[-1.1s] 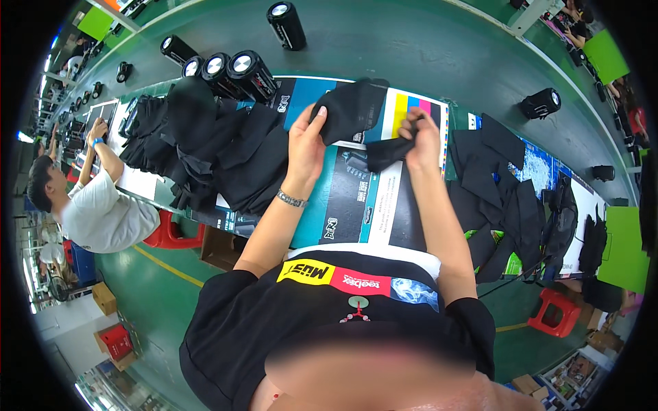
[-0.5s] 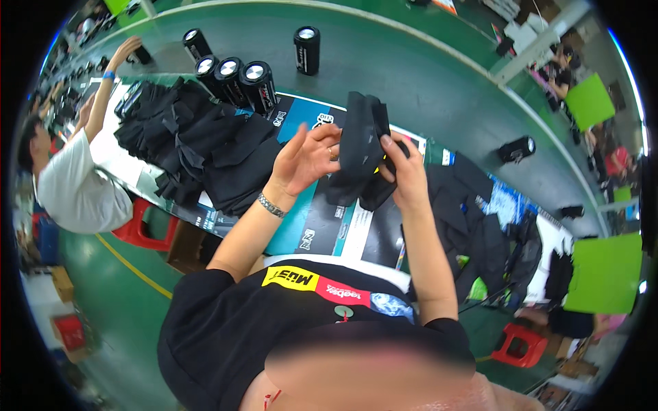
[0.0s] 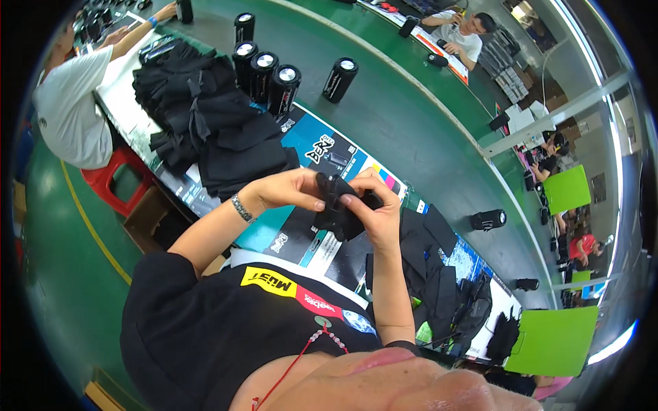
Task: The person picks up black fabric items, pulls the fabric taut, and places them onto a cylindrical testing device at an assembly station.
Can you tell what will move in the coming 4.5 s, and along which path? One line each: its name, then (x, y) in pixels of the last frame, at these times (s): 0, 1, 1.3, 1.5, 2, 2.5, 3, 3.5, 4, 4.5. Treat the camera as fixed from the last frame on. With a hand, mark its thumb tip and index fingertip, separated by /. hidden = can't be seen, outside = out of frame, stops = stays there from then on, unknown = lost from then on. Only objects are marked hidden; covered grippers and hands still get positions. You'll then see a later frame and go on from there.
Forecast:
black fabric piece: (333, 203) (371, 267) (368, 264) (361, 220) (372, 95) (381, 99) (386, 107) (397, 113) (408, 120) (422, 128)
black fabric piece: (362, 211) (398, 250) (401, 236) (395, 204) (380, 136) (379, 137) (389, 154) (388, 158) hidden hidden
black cylindrical speaker: (340, 79) (340, 79) (340, 79) (340, 79) (340, 79) (340, 79) (340, 79) (393, 105) (422, 124) (454, 145)
left hand: (321, 204)/(337, 194) (349, 252)/(347, 244) (372, 230)/(363, 242) (365, 186)/(365, 199) (366, 73)/(367, 72) (374, 82)/(374, 86) (396, 88)/(392, 96) (366, 97)/(365, 96) (392, 87)/(405, 108) (419, 102)/(417, 104)
right hand: (341, 199)/(347, 186) (381, 263)/(383, 252) (386, 248)/(386, 236) (379, 204)/(385, 197) (397, 92)/(397, 96) (399, 92)/(397, 98) (396, 114)/(395, 121) (390, 118)/(390, 123) (399, 131)/(396, 139) (413, 138)/(438, 133)

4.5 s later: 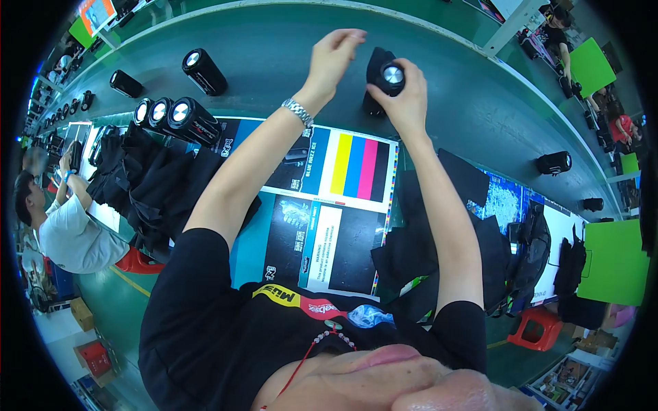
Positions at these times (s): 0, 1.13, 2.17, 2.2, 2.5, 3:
black fabric piece: (378, 63) (423, 74) hidden hidden hidden hidden
black fabric piece: hidden (417, 135) (454, 145) (461, 150) (475, 182) (422, 213)
black cylindrical speaker: (383, 89) (418, 105) (441, 116) stops
left hand: (355, 34)/(361, 36) (426, 81)/(420, 73) (405, 90)/(405, 94) (398, 101)/(400, 104) (293, 303)/(297, 288) (280, 328)/(270, 307)
right hand: (374, 80)/(402, 59) (401, 82)/(411, 88) (474, 95)/(468, 100) (485, 99)/(479, 103) (496, 159)/(491, 157) (441, 182)/(433, 175)

